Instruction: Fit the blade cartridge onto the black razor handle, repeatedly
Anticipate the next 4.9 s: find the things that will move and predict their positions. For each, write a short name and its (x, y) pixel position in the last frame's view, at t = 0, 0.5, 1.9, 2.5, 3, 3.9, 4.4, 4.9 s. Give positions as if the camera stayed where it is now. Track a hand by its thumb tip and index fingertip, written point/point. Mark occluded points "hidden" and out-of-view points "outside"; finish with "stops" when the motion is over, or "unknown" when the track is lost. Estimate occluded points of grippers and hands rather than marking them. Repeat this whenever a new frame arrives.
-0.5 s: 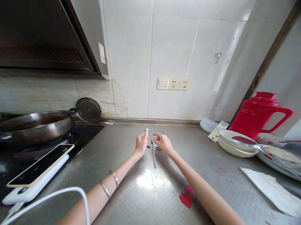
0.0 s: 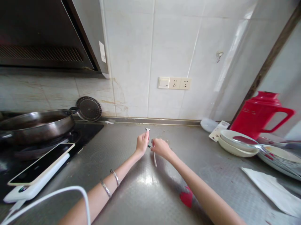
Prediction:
black razor handle: (147, 133) (148, 133) (154, 132) (154, 134) stops
white toothbrush: (154, 154) (154, 154) (171, 128) stops
left hand: (148, 131)/(148, 140) (148, 132)/(148, 140) (158, 136)/(155, 133) (159, 137)/(156, 135) stops
right hand: (155, 148)/(153, 146) (155, 149)/(154, 149) (175, 131)/(169, 129) stops

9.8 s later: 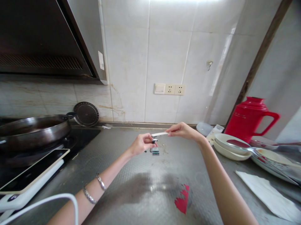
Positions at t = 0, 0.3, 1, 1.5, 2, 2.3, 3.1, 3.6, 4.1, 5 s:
black razor handle: (153, 141) (153, 142) (153, 141) (153, 142) (153, 141) (154, 141) (146, 145) stops
white toothbrush: (165, 133) (164, 132) (166, 133) (167, 134) (168, 136) (168, 134) (167, 139) (160, 159) (154, 161) (157, 157)
left hand: (158, 147)/(153, 143) (157, 147)/(153, 143) (158, 146)/(153, 143) (158, 147)/(153, 143) (158, 147)/(154, 143) (158, 147)/(153, 143) (147, 140)/(152, 144) (147, 145)/(149, 151) (147, 146)/(149, 151) (150, 149)/(149, 154)
right hand: (169, 137)/(165, 134) (168, 134)/(165, 132) (170, 136)/(166, 134) (170, 138)/(166, 135) (172, 139)/(168, 138) (173, 138)/(169, 134) (164, 142)/(164, 133) (158, 159)/(157, 148) (154, 158)/(157, 148) (153, 160)/(157, 149)

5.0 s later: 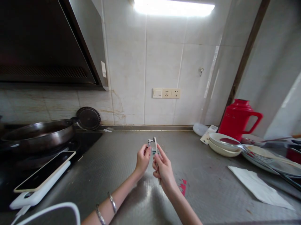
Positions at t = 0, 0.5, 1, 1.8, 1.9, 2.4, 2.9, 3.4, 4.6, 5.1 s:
black razor handle: (148, 146) (145, 146) (147, 144) (149, 151) (149, 152) (150, 153) (150, 153) (151, 153) (148, 146) (148, 145)
white toothbrush: (157, 154) (150, 161) (165, 134) (163, 146) (164, 146) (162, 146) (162, 146) (162, 147) (162, 148) (154, 157)
left hand: (151, 148)/(150, 153) (150, 147)/(149, 152) (151, 145)/(147, 146) (152, 148)/(153, 150) (152, 148)/(153, 150) (152, 149)/(154, 151) (152, 148)/(154, 150) (152, 148)/(156, 151) (149, 147)/(151, 149) (151, 149)/(151, 151)
right hand: (154, 156)/(157, 148) (149, 158)/(151, 150) (164, 135)/(163, 141) (164, 142)/(167, 152) (163, 142)/(167, 152) (163, 142)/(166, 152) (162, 142)/(165, 152) (163, 143)/(166, 153) (160, 148)/(159, 153) (152, 154)/(151, 162)

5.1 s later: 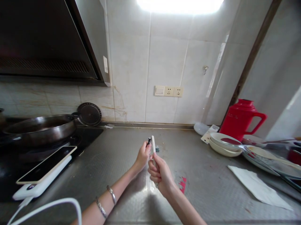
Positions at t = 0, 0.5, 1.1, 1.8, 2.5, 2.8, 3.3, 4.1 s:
white toothbrush: (155, 154) (155, 151) (152, 160) (154, 157) (163, 152) (168, 131) (158, 138) (162, 141)
right hand: (153, 151)/(152, 159) (153, 151)/(152, 159) (152, 156)/(150, 164) (154, 155)/(155, 165) (163, 151)/(160, 154) (168, 131)/(166, 135) (159, 133)/(165, 144) (163, 136)/(169, 148)

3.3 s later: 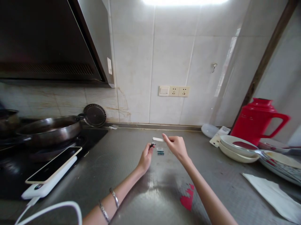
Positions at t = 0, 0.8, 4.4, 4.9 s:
right hand: (164, 136)/(171, 148) (168, 139)/(175, 151) stops

